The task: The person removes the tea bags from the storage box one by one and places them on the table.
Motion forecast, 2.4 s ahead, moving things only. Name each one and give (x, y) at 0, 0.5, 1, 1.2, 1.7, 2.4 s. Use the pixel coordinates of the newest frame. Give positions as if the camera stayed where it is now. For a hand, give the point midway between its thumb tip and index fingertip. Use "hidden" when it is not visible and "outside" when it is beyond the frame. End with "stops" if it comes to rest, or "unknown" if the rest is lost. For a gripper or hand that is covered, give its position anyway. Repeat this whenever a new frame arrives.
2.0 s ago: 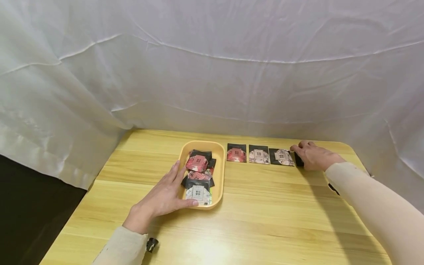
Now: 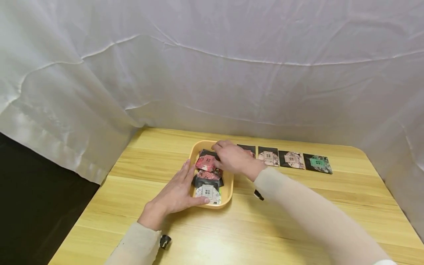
red and black tea bag: (207, 161) (204, 161) (203, 164) (205, 167) (206, 169) (217, 166)
right hand: (213, 154) (205, 161) (204, 162) (204, 165) (205, 168) (214, 166)

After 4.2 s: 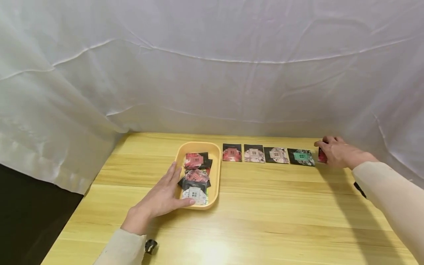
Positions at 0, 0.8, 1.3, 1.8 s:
right hand: (317, 153) (315, 154) (315, 154) (308, 153)

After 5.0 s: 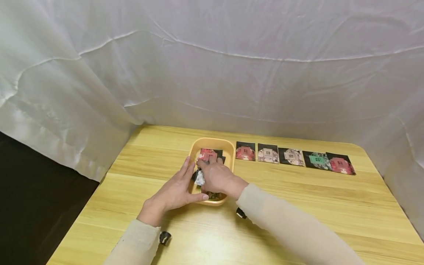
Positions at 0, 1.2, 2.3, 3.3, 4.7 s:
white and black tea bag: (200, 178) (248, 167) (241, 171) (248, 169) (248, 169)
right hand: (200, 175) (245, 164) (239, 171) (238, 159) (214, 183)

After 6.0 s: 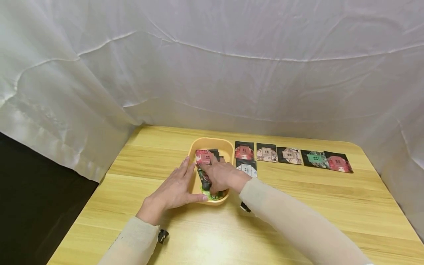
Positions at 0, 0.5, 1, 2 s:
pink and black floral tea bag: (207, 180) (206, 179) (207, 178) (226, 168)
right hand: (205, 179) (205, 178) (206, 179) (223, 172)

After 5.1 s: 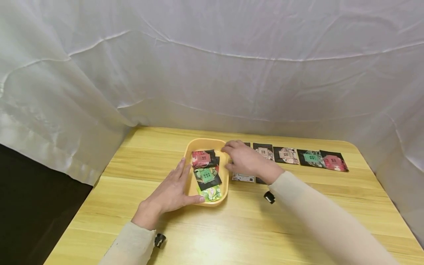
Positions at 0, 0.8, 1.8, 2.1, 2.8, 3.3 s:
red and black tea bag: (203, 158) (199, 159) (198, 167) (198, 167) (199, 164) (207, 162)
right hand: (224, 158) (201, 169) (199, 169) (199, 169) (197, 164) (203, 162)

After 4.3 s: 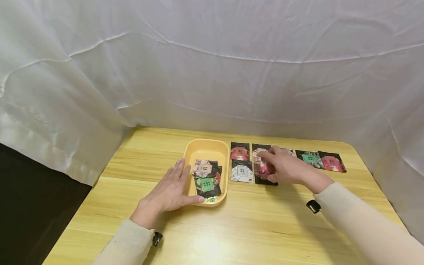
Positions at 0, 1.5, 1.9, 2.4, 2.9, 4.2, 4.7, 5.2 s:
red and black tea bag: (266, 168) (287, 176) (285, 176) (284, 176) (290, 177) stops
right hand: (263, 165) (284, 176) (283, 175) (282, 174) (263, 160) (199, 167) stops

